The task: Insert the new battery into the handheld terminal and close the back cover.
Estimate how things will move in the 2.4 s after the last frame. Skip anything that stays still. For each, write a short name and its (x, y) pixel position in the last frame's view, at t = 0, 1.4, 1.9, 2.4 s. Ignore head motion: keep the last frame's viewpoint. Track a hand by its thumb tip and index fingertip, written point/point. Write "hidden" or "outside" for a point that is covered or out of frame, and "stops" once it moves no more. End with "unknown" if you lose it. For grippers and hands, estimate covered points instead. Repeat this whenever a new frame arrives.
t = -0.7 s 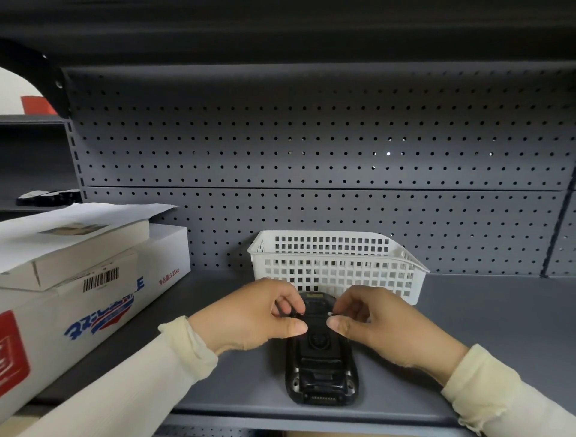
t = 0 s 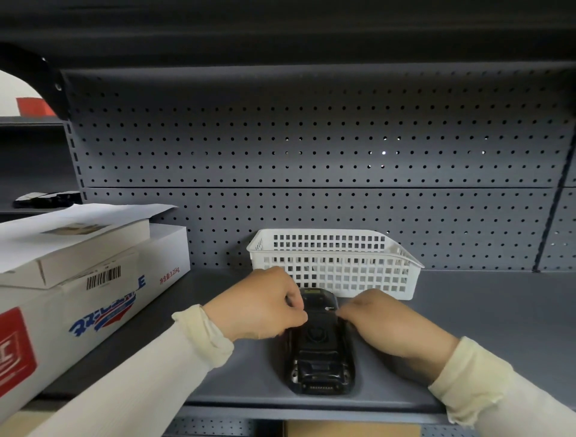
black handheld terminal: (320, 342) (278, 324) (310, 327) (307, 333)
left hand: (306, 311)/(301, 318) (282, 291)/(282, 301) (299, 296)/(311, 310) (293, 301)/(282, 317)
right hand: (334, 309)/(357, 322) (314, 289)/(302, 302) (335, 292)/(329, 302) (331, 302)/(322, 309)

